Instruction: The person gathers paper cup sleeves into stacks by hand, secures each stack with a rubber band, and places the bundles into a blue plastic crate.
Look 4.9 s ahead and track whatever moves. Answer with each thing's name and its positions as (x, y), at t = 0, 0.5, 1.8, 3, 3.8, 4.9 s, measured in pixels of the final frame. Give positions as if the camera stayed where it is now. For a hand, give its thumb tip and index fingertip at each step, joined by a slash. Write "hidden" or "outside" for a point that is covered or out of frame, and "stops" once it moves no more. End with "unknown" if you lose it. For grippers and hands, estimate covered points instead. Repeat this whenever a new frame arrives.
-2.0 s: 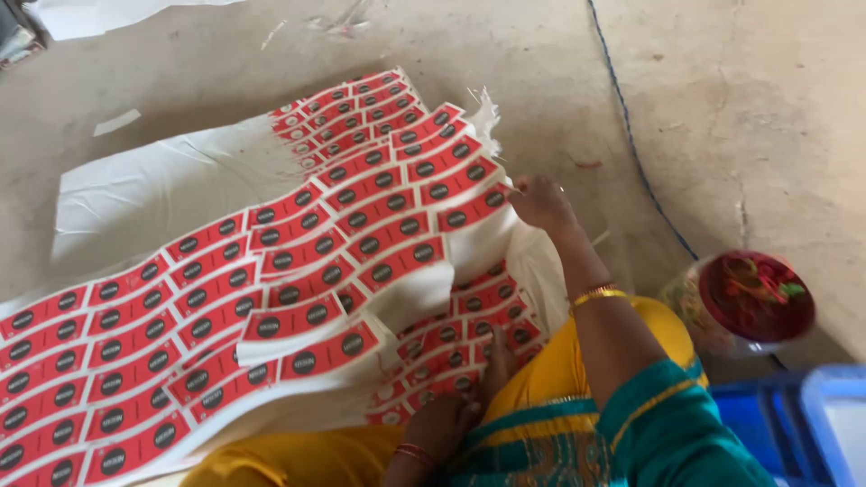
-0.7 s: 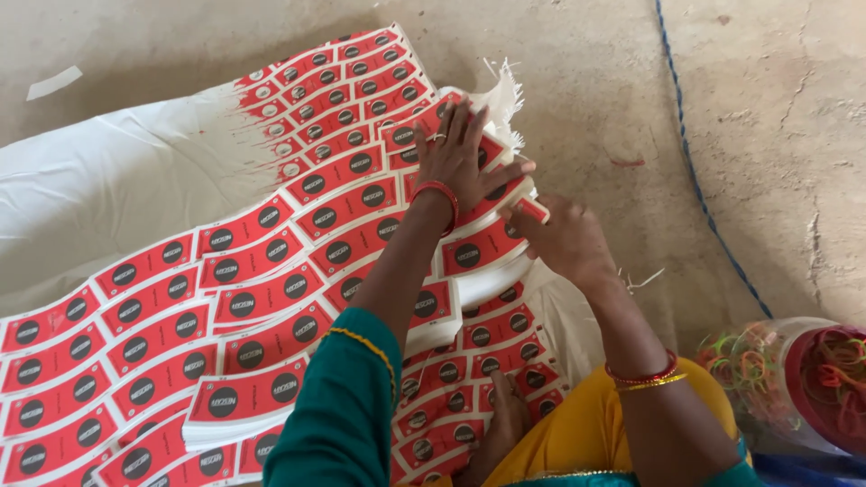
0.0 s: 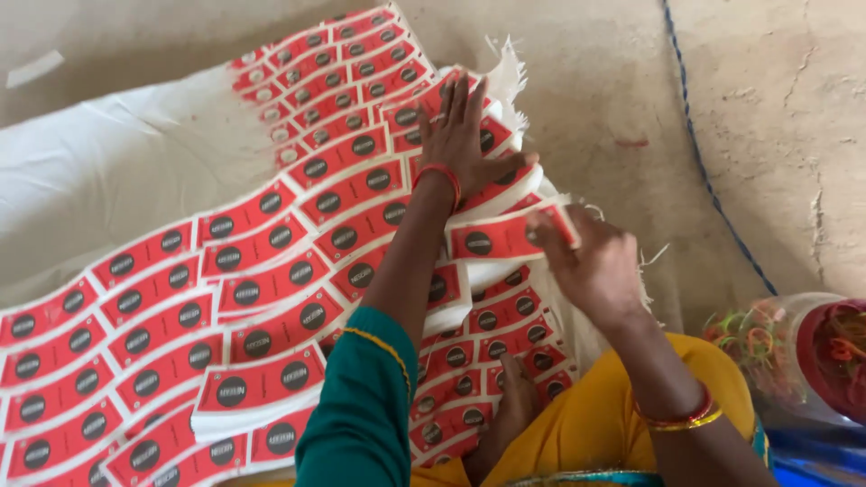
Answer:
bunch of red paper cup sleeves: (511, 235) (484, 208) (268, 382) hidden hidden hidden
bunch of red paper cup sleeves: hidden hidden (502, 227) (250, 375) (251, 382) (251, 382)
bunch of red paper cup sleeves: hidden hidden hidden (517, 215) (507, 223) (564, 153)
left hand: (533, 162)/(478, 75) (522, 148)/(473, 79) (529, 151)/(484, 80) (536, 141)/(498, 74) (527, 145)/(487, 81) (506, 119)/(489, 67)
right hand: (531, 220)/(549, 222) (531, 219)/(519, 222) (526, 200)/(531, 212) (265, 342)/(292, 338) (538, 184)/(542, 201) (573, 172)/(569, 179)

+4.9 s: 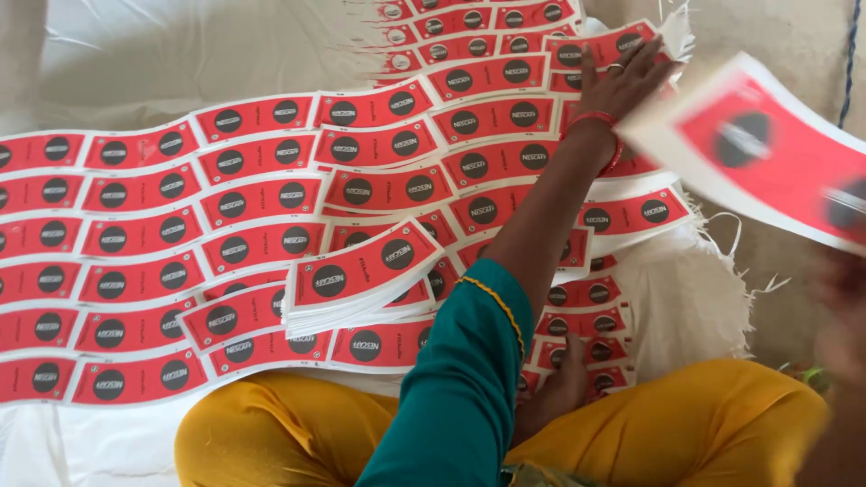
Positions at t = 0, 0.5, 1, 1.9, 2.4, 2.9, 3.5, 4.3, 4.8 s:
bunch of red paper cup sleeves: (785, 169) (389, 164) (389, 164) (389, 164) (389, 164) hidden hidden hidden hidden
bunch of red paper cup sleeves: (626, 216) (625, 221) (623, 224) (645, 257) (792, 88) (378, 169) stops
bunch of red paper cup sleeves: hidden hidden hidden hidden (618, 213) (618, 213) (614, 222) (615, 222) (637, 234)
left hand: (670, 114)/(682, 52) (696, 144)/(690, 66) (702, 148)/(682, 71) (698, 146)/(684, 58) (707, 137)/(693, 57) (692, 130)/(684, 51) (689, 144)/(673, 63) (696, 141)/(679, 61) (689, 143)/(680, 61)
right hand: (776, 192)/(758, 198) (544, 151)/(535, 122) (679, 206)/(680, 220) (672, 260)/(689, 270) (717, 140)/(703, 138) (640, 173)/(631, 163) (664, 207)/(666, 219) (640, 204)/(654, 209) (659, 227)/(667, 226)

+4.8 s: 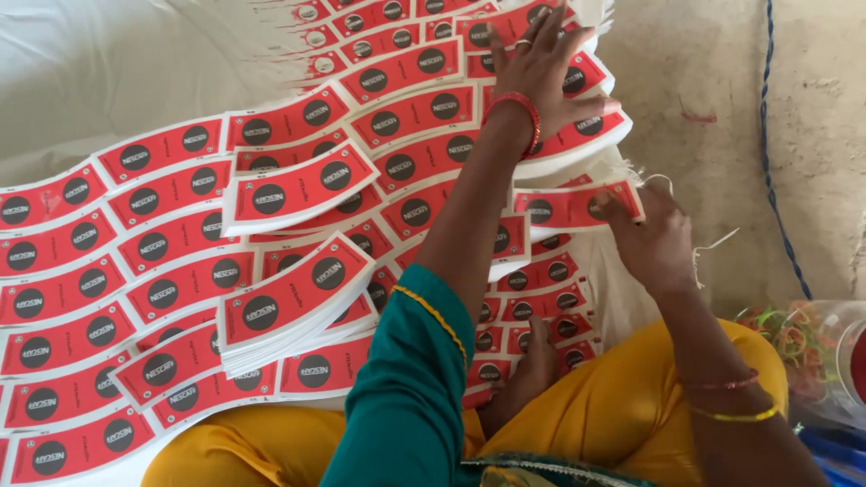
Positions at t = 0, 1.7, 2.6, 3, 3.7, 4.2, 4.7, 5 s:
bunch of red paper cup sleeves: (574, 210) (298, 189) stops
bunch of red paper cup sleeves: hidden (545, 204) (544, 211) (546, 212) (544, 213) (542, 216) (707, 245) (539, 100)
left hand: (612, 109)/(589, 28) (610, 110)/(591, 35) (605, 118)/(584, 44) (606, 114)/(583, 41) (605, 117)/(582, 42) (606, 110)/(580, 37) (600, 109)/(582, 44) (587, 96)/(573, 29)
right hand: (595, 199)/(603, 196) (560, 148)/(551, 156) (578, 191)/(583, 205) (565, 189)/(575, 199) (560, 196)/(566, 195) (550, 198)/(569, 193) (725, 232)/(710, 235) (607, 120)/(584, 119)

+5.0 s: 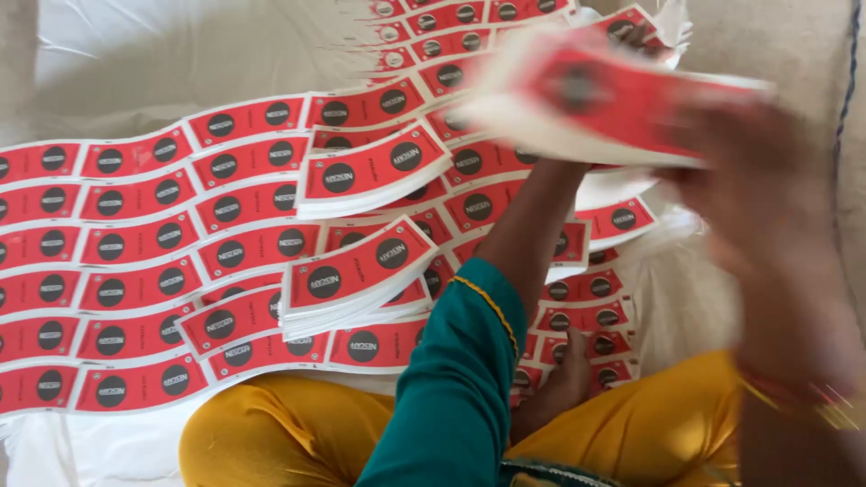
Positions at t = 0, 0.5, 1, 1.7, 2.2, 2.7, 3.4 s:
bunch of red paper cup sleeves: (622, 108) (391, 163) stops
bunch of red paper cup sleeves: (605, 223) (605, 223) (592, 233) (592, 232) (597, 239) (610, 264) (359, 270)
left hand: (658, 112)/(653, 44) (668, 118)/(662, 57) (676, 129)/(664, 64) (677, 137)/(665, 67) (690, 130)/(671, 59) (672, 127)/(661, 63) (683, 115)/(670, 47)
right hand: (692, 134)/(664, 132) (663, 177)/(652, 188) (636, 221)/(645, 223) (614, 215)/(624, 226) (615, 218)/(627, 221) (626, 263)/(643, 255) (385, 244)/(403, 250)

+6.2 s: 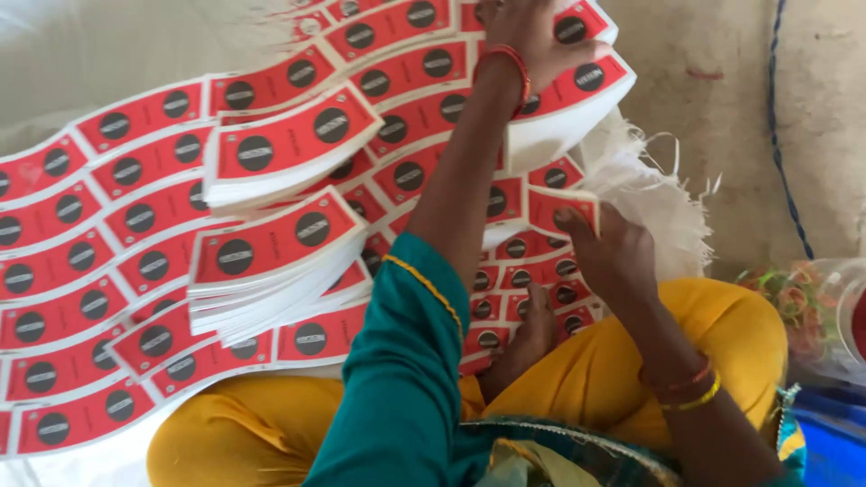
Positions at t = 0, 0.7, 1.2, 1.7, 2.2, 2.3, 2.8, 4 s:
bunch of red paper cup sleeves: (555, 214) (283, 207) (261, 210) stops
bunch of red paper cup sleeves: hidden hidden (538, 183) (535, 192) (535, 189) (535, 188) (545, 209) (563, 249)
right hand: (567, 220)/(581, 214) (363, 193)/(351, 175) (585, 159)/(577, 153) (569, 175)/(574, 179) (542, 170)/(552, 177) (542, 170)/(556, 175) (550, 208)/(571, 208) (581, 241)/(587, 252)

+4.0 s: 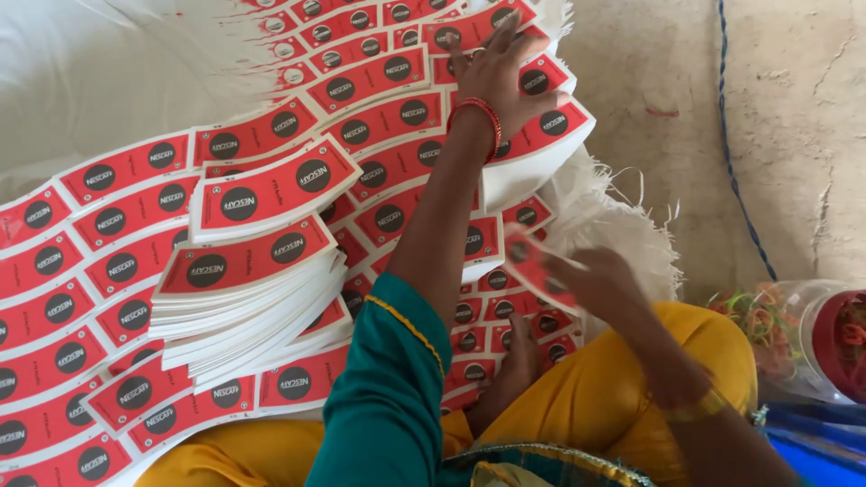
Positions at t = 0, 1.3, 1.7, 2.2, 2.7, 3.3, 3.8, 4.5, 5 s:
bunch of red paper cup sleeves: (540, 272) (354, 126) (354, 126) (354, 126) (354, 126) (354, 126) (354, 126) hidden hidden
bunch of red paper cup sleeves: hidden (500, 222) (499, 224) (500, 233) (514, 263) (514, 259) (517, 108) (344, 124) (344, 124)
left hand: (560, 98)/(538, 41) (552, 98)/(532, 48) (554, 100)/(532, 48) (555, 104)/(534, 55) (561, 101)/(541, 48) (558, 101)/(539, 51) (541, 95)/(533, 47) (557, 102)/(540, 55) (551, 104)/(531, 53)
right hand: (555, 264)/(563, 273) (526, 213)/(530, 206) (511, 204)/(516, 211) (501, 231)/(519, 224) (521, 270)/(530, 268) (504, 255)/(529, 262) (548, 144)/(553, 174) (533, 213)/(529, 210) (517, 223)/(528, 216)

